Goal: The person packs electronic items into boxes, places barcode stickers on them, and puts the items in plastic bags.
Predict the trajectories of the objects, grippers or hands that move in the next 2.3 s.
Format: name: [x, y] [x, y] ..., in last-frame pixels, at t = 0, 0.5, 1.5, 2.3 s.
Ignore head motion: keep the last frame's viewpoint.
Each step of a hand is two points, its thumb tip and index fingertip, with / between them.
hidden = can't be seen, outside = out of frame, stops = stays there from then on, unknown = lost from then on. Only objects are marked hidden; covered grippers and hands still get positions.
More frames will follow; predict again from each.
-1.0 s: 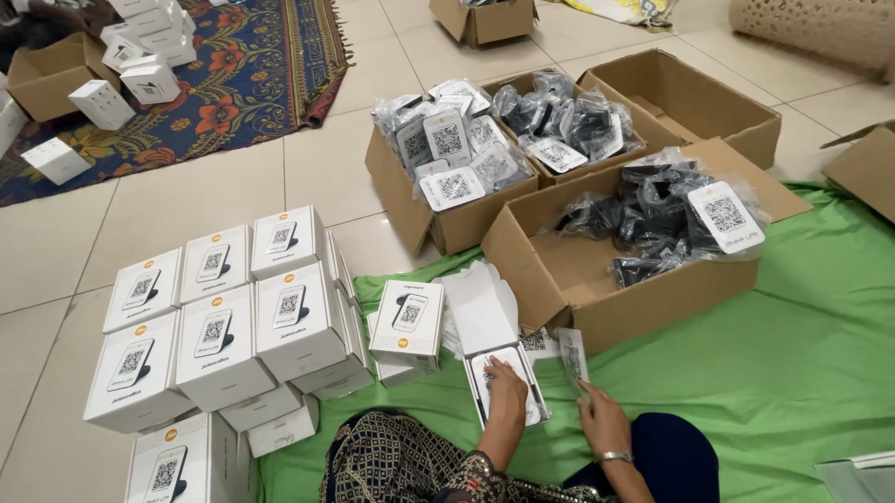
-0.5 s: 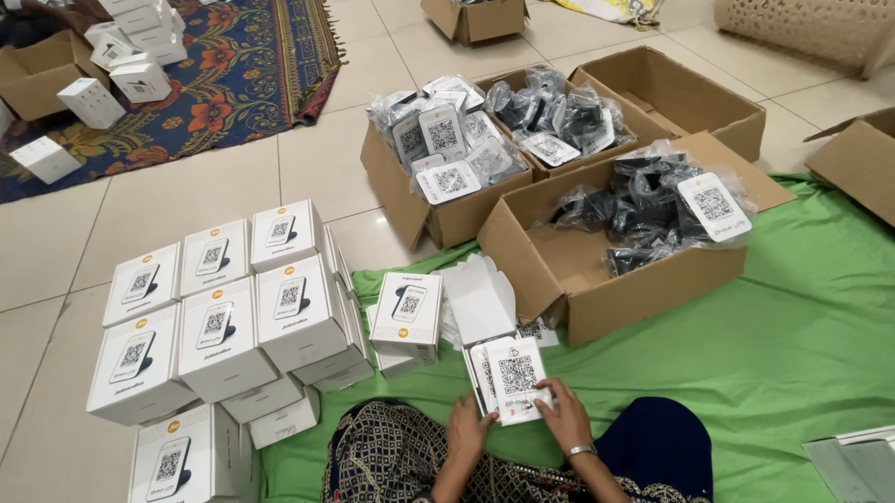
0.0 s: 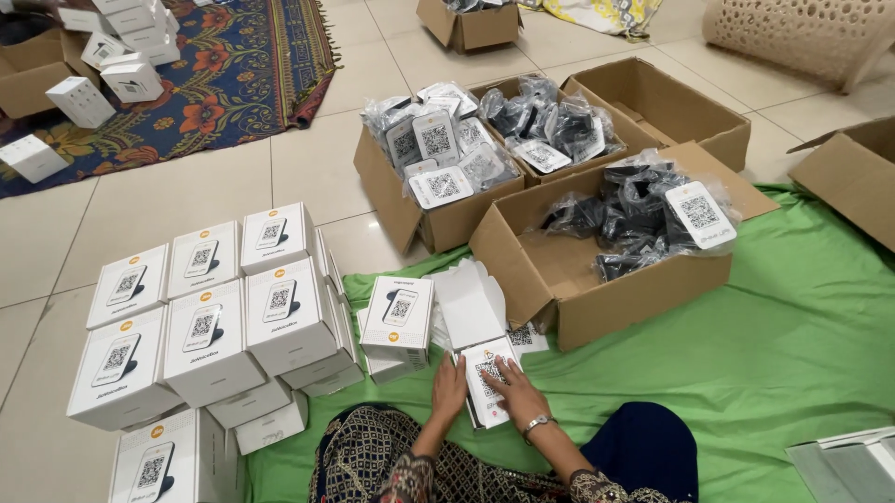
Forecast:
white product box with flap lid: [488, 374] [491, 367] [499, 382] [509, 389]
white QR code card: [492, 384] [493, 378] [504, 406] hidden
left hand: [462, 356]/[446, 350] [425, 318]/[449, 316] [432, 346]/[458, 336] [476, 377]/[451, 358]
right hand: [505, 402]/[481, 374] [502, 397]/[479, 367] [537, 396]/[547, 374] [576, 384]/[572, 379]

